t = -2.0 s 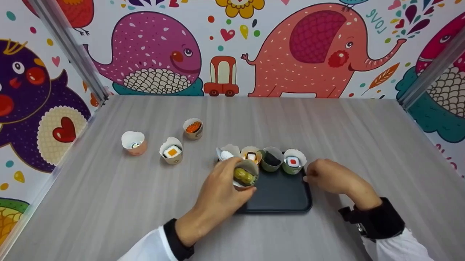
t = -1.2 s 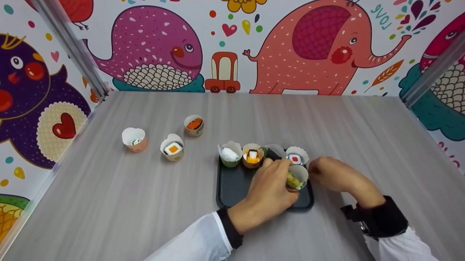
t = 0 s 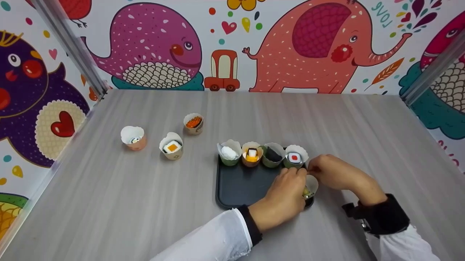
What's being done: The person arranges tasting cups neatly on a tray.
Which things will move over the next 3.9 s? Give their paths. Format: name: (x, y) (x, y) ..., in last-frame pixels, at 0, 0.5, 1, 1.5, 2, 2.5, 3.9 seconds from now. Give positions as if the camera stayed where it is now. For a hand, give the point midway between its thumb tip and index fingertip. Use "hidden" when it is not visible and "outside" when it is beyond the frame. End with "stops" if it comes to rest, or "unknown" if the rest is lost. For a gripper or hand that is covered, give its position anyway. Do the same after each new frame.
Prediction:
paper cup with square white sushi with orange center: (171, 146) (171, 146) (171, 146) (171, 146) (171, 146) (173, 144) (184, 143)
left hand: (301, 194) (297, 181) (259, 149) (203, 147) (176, 141) (173, 146) (185, 148)

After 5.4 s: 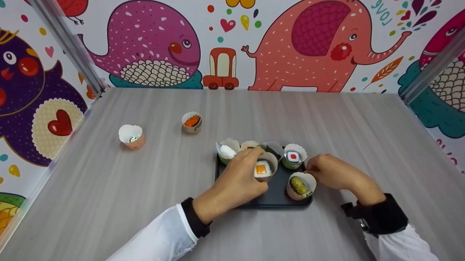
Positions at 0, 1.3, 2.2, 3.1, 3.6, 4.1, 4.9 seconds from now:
paper cup with square white sushi with orange center: (264, 167) (278, 186) stops
left hand: (264, 171) (277, 191) (263, 175) (172, 147) (149, 130) (135, 130) (134, 132)

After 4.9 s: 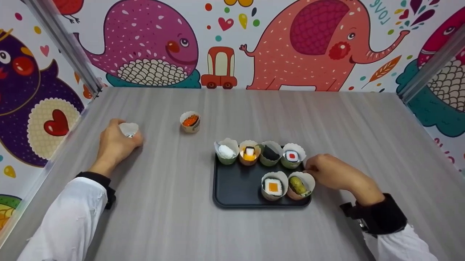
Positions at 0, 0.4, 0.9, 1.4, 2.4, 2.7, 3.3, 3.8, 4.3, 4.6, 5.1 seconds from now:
pink paper cup with round white sushi roll: (129, 133) (136, 134) (160, 140) (185, 151) (246, 178) (249, 180) (249, 185) stops
left hand: (131, 132) (138, 135) (164, 140) (189, 148) (249, 178) (251, 181) (252, 184) (251, 176) (229, 153) (208, 132) (196, 120)

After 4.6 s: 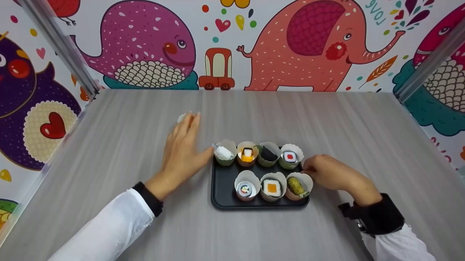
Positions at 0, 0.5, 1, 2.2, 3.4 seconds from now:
paper cup with orange roe sushi: (188, 123) (188, 123) (189, 122) (190, 126) (219, 174)
left hand: (206, 133) (194, 121) (191, 126) (190, 130) (223, 178)

